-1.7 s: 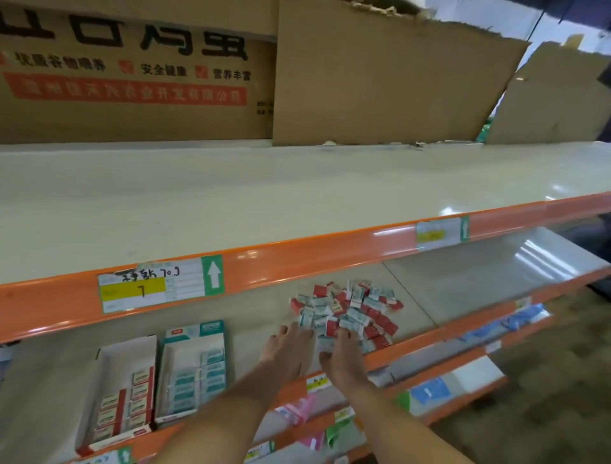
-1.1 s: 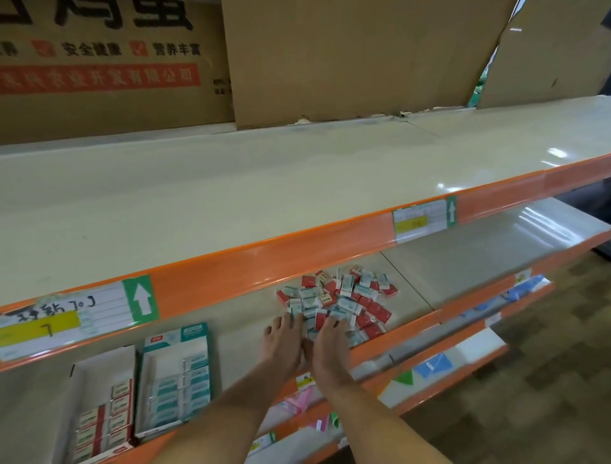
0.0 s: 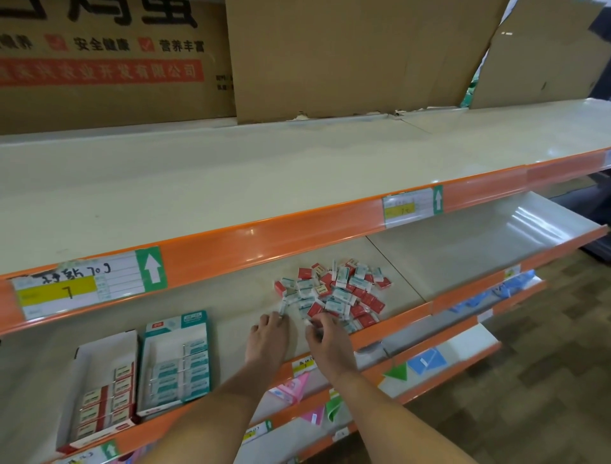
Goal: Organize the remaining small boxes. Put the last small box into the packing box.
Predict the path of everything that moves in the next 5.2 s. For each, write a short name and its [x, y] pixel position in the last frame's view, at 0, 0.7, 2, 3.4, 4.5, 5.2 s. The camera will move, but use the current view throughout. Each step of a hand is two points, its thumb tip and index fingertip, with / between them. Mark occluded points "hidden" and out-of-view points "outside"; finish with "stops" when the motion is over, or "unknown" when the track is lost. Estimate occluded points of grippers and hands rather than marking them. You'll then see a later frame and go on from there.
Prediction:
small teal and white eraser box: [283, 309] [261, 346] [261, 351] hidden hidden hidden
small teal and white eraser box: [316, 325] [280, 333] [277, 332] [203, 329] [184, 348] [182, 336]
left hand: [282, 335]/[286, 311] [271, 352]/[259, 349] [257, 352]/[252, 336] [164, 358]/[162, 344] [155, 373]/[154, 363] [154, 352]/[156, 340]
right hand: [308, 325]/[310, 323] [290, 332]/[285, 317] [280, 336]/[274, 317] [196, 334]/[200, 320] [184, 352]/[182, 341] [177, 340]/[180, 325]

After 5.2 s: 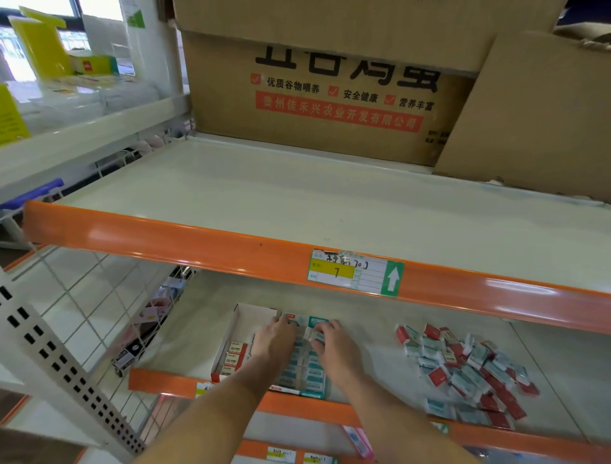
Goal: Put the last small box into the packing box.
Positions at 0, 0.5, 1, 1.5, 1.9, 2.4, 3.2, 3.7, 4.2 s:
left hand: [291, 337]/[294, 327] [288, 332]/[291, 328] [296, 338]/[298, 335] [293, 340]/[297, 331] [295, 337]/[293, 327] [302, 332]/[302, 328] [289, 336]/[291, 339] [297, 333]/[300, 335] [343, 363]/[349, 356]
right hand: [311, 336]/[315, 324] [313, 338]/[314, 322] [318, 344]/[311, 327] [314, 337]/[309, 334] [317, 339]/[307, 338] [307, 348]/[310, 336] [307, 342]/[309, 333] [321, 345]/[319, 336] [345, 359]/[344, 353]

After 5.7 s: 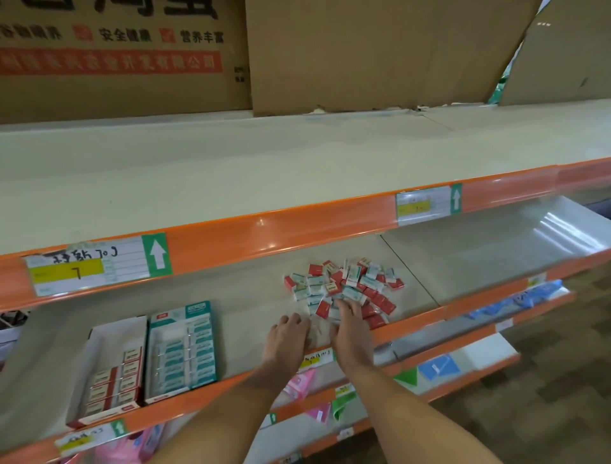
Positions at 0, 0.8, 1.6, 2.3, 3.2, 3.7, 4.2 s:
small teal and white eraser box: [308, 340] [271, 338] [272, 346] [240, 328] [165, 333] [166, 331] hidden
small teal and white eraser box: hidden [302, 332] [300, 332] [265, 319] [191, 336] [192, 332] [190, 328]
left hand: [307, 332]/[310, 323] [294, 344]/[272, 319] [277, 352]/[268, 333] [238, 326]/[242, 315] [158, 331]/[160, 327] [169, 330]/[168, 322] [172, 335]/[173, 330]
right hand: [337, 322]/[338, 298] [298, 337]/[301, 323] [294, 333]/[300, 322] [263, 320]/[265, 307] [189, 336]/[193, 320] [187, 334]/[189, 317] [188, 329]/[189, 314]

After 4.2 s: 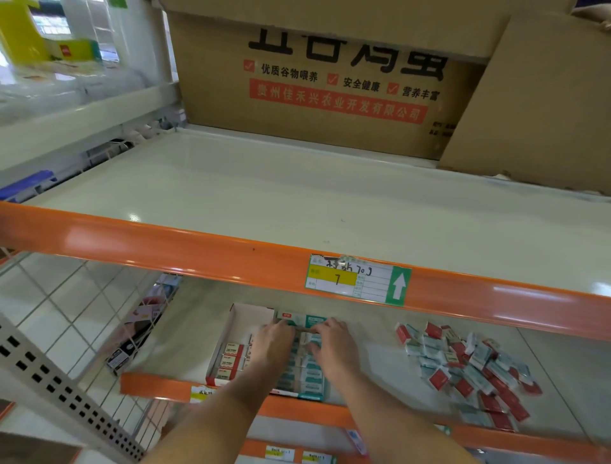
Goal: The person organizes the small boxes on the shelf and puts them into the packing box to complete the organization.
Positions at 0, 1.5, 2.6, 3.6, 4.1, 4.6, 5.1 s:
small red and cream eraser box: [439, 379] [439, 379] [439, 379] [438, 382] [437, 384] [452, 382] [433, 381]
left hand: [294, 338]/[294, 333] [278, 350]/[278, 331] [281, 349]/[279, 323] [379, 374]/[386, 362] [429, 389]/[431, 374] [428, 380]/[427, 365] [423, 388]/[413, 364]
right hand: [307, 339]/[310, 324] [305, 365]/[302, 336] [299, 352]/[296, 330] [413, 386]/[418, 359] [434, 386]/[431, 372] [460, 384]/[454, 369] [436, 387]/[435, 366]

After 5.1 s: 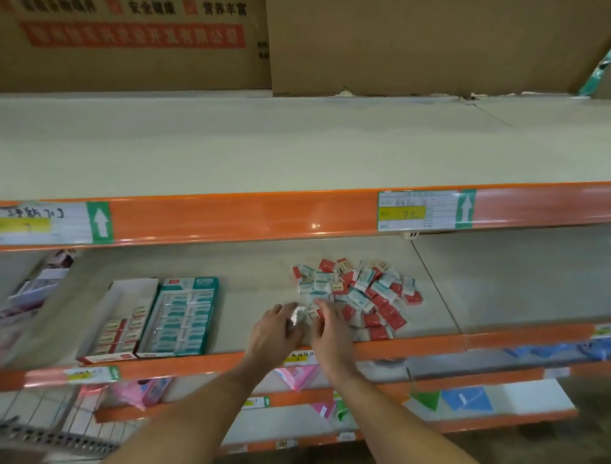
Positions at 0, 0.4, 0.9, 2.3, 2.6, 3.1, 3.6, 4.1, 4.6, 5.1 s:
small teal and white eraser box: [298, 315] [269, 315] [276, 324] [218, 298] [190, 299] [175, 298] [185, 299] hidden hidden hidden
small red and cream eraser box: [314, 312] [290, 315] [292, 317] [234, 296] [206, 299] [198, 306] [199, 312] [198, 313] [176, 305] [129, 307]
left hand: [302, 321]/[298, 302] [265, 313]/[266, 305] [269, 327]/[277, 304] [197, 299]/[206, 287] [163, 300]/[169, 290] [162, 296]/[166, 299] [161, 300]/[174, 293] [170, 302]/[172, 300] [138, 299]/[146, 289] [89, 312]/[99, 293]
right hand: [314, 317]/[315, 298] [285, 318]/[294, 307] [287, 323]/[293, 306] [228, 301]/[232, 287] [200, 305]/[204, 291] [190, 313]/[193, 296] [193, 318]/[191, 301] [194, 317]/[191, 302] [165, 311]/[171, 294] [120, 312]/[123, 298]

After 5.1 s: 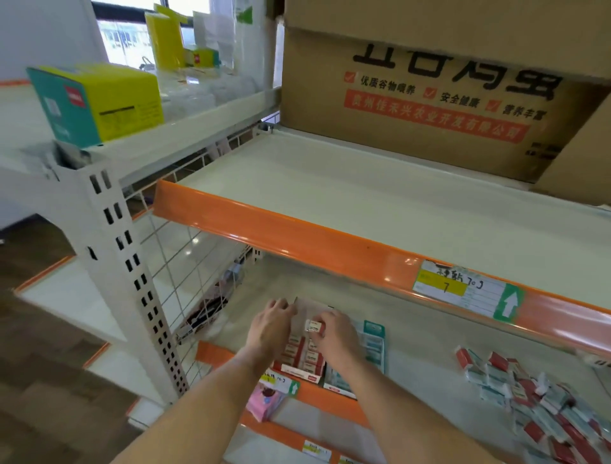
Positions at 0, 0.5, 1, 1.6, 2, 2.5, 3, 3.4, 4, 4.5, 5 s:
small red and cream eraser box: [314, 327] [298, 322] [297, 325] stops
small red and cream eraser box: [464, 358] [464, 358] [464, 358] [464, 358] [464, 358] [464, 358] [464, 358] [459, 368] [444, 391] [441, 402] [446, 401]
small red and cream eraser box: [533, 430] [533, 430] [533, 430] [533, 430] [533, 430] [533, 430] [519, 427] [508, 424] [477, 410] stops
left hand: [290, 320]/[297, 306] [289, 317]/[293, 312] [289, 316]/[294, 315] [308, 321]/[318, 308] [372, 342]/[378, 332] [437, 384]/[446, 376] [468, 393]/[489, 369] [464, 390]/[463, 370] [456, 404]/[446, 380] [457, 412]/[445, 388] [456, 403]/[453, 391]
right hand: [311, 331]/[313, 317] [299, 330]/[290, 316] [300, 321]/[289, 321] [334, 326]/[330, 313] [399, 363]/[392, 349] [471, 408]/[463, 388] [497, 423]/[537, 412] [506, 423]/[514, 410] [464, 405]/[476, 401] [467, 413]/[469, 395] [470, 408]/[474, 399]

